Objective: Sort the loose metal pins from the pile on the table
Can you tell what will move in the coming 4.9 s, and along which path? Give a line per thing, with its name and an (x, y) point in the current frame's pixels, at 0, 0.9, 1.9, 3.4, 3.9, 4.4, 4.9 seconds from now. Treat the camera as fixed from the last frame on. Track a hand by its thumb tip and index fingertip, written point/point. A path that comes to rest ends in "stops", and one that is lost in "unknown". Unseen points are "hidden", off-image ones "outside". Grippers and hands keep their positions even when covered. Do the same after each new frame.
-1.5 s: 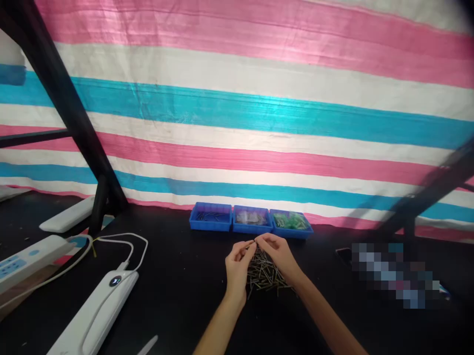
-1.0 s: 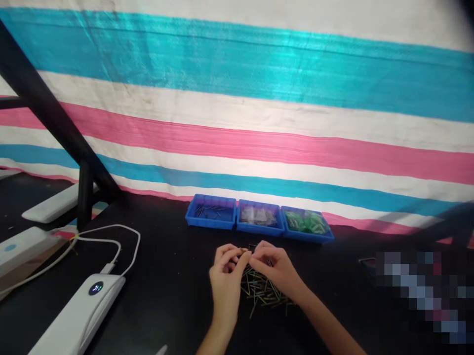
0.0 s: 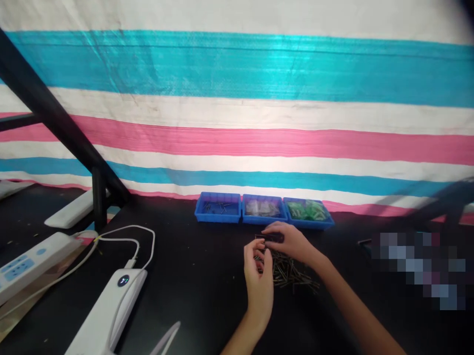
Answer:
dark metal pin: hidden (275, 249) (284, 254) (272, 252) (273, 244) hidden hidden
left hand: (267, 249)/(264, 242) (276, 254)/(277, 250) (292, 261)/(289, 260) (273, 249)/(276, 248) (277, 253)/(274, 249) (262, 254)/(266, 251) (262, 249)/(267, 249)
right hand: (266, 243)/(262, 234) (275, 252)/(273, 248) (285, 251)/(281, 254) (271, 261)/(264, 253) (280, 246)/(275, 242) (247, 225)/(243, 222) (275, 251)/(273, 235)

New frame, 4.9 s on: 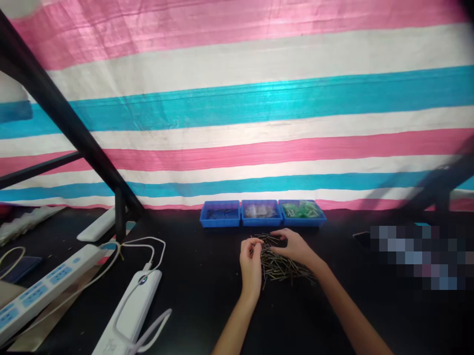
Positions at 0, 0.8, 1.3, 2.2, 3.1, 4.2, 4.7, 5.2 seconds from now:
dark metal pin: hidden hidden hidden (271, 241) (271, 243) (237, 212) hidden hidden
left hand: (258, 244)/(262, 244) (263, 243)/(268, 247) (265, 245)/(270, 248) (270, 245)/(271, 245) (269, 244)/(266, 243) (253, 242)/(258, 246) stops
right hand: (272, 248)/(270, 234) (277, 248)/(275, 245) (282, 243)/(275, 241) (276, 241)/(274, 245) (276, 247)/(274, 249) (244, 219)/(240, 213) (273, 255)/(271, 237) (275, 249)/(273, 247)

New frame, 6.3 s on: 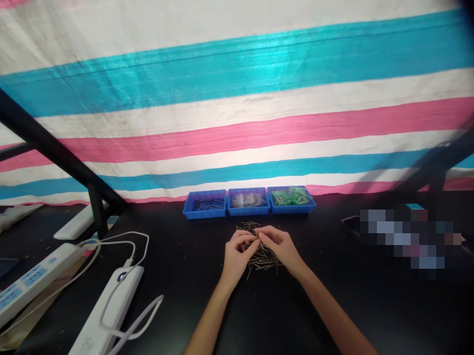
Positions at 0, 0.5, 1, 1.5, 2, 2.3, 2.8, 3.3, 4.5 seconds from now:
left hand: (259, 242)/(259, 241) (254, 240)/(254, 237) (252, 238)/(251, 237) (252, 238)/(253, 235) (253, 240)/(253, 236) (260, 246)/(260, 243) (222, 232)/(219, 225) (228, 232)/(232, 229) (262, 243)/(263, 238)
right hand: (260, 236)/(255, 233) (254, 245)/(253, 248) (254, 242)/(252, 246) (258, 237)/(255, 238) (258, 236)/(256, 238) (258, 236)/(255, 239) (229, 211)/(224, 212) (260, 232)/(257, 222) (268, 232)/(262, 230)

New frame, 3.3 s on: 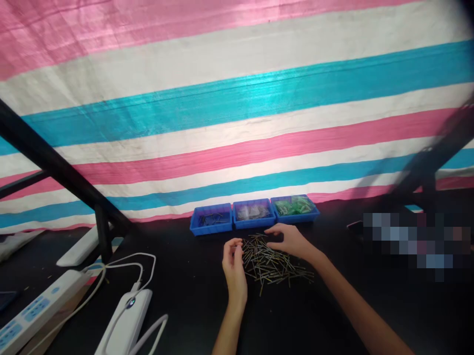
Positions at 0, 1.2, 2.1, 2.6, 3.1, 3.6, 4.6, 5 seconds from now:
dark metal pin: hidden (274, 243) (263, 253) (266, 249) (266, 247) (231, 227) hidden hidden
left hand: (239, 245)/(241, 242) (273, 255)/(273, 250) (262, 251)/(259, 253) (263, 252)/(262, 251) (271, 258)/(269, 248) (241, 246)/(247, 244) (251, 247)/(256, 252) (244, 248)/(247, 246)
right hand: (269, 244)/(265, 234) (278, 243)/(272, 241) (266, 257)/(264, 260) (270, 249)/(268, 252) (270, 249)/(269, 250) (238, 228)/(234, 223) (275, 255)/(271, 250) (274, 253)/(270, 255)

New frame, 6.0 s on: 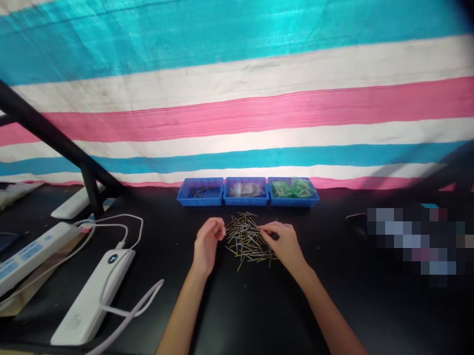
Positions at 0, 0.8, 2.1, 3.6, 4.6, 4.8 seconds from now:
dark metal pin: (258, 228) (257, 234) (249, 233) hidden hidden hidden
left hand: (216, 222)/(222, 224) (242, 231)/(244, 232) (247, 237)/(247, 234) (231, 229)/(232, 223) (249, 237)/(252, 236) (248, 237)/(250, 236)
right hand: (262, 230)/(258, 231) (261, 233)/(263, 237) (253, 235)/(249, 234) (260, 234)/(258, 225) (250, 233)/(247, 232) (249, 232)/(244, 231)

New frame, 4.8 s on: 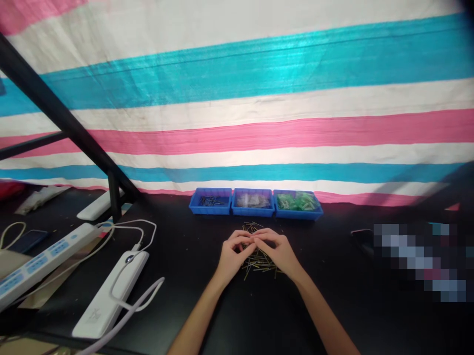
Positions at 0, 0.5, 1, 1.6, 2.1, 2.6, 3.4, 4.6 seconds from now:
right hand: (256, 240)/(251, 239) (250, 248)/(250, 248) (249, 248)/(247, 251) (253, 246)/(251, 250) (254, 243)/(251, 246) (249, 247)/(248, 251) (256, 238)/(255, 243) (256, 238)/(256, 238)

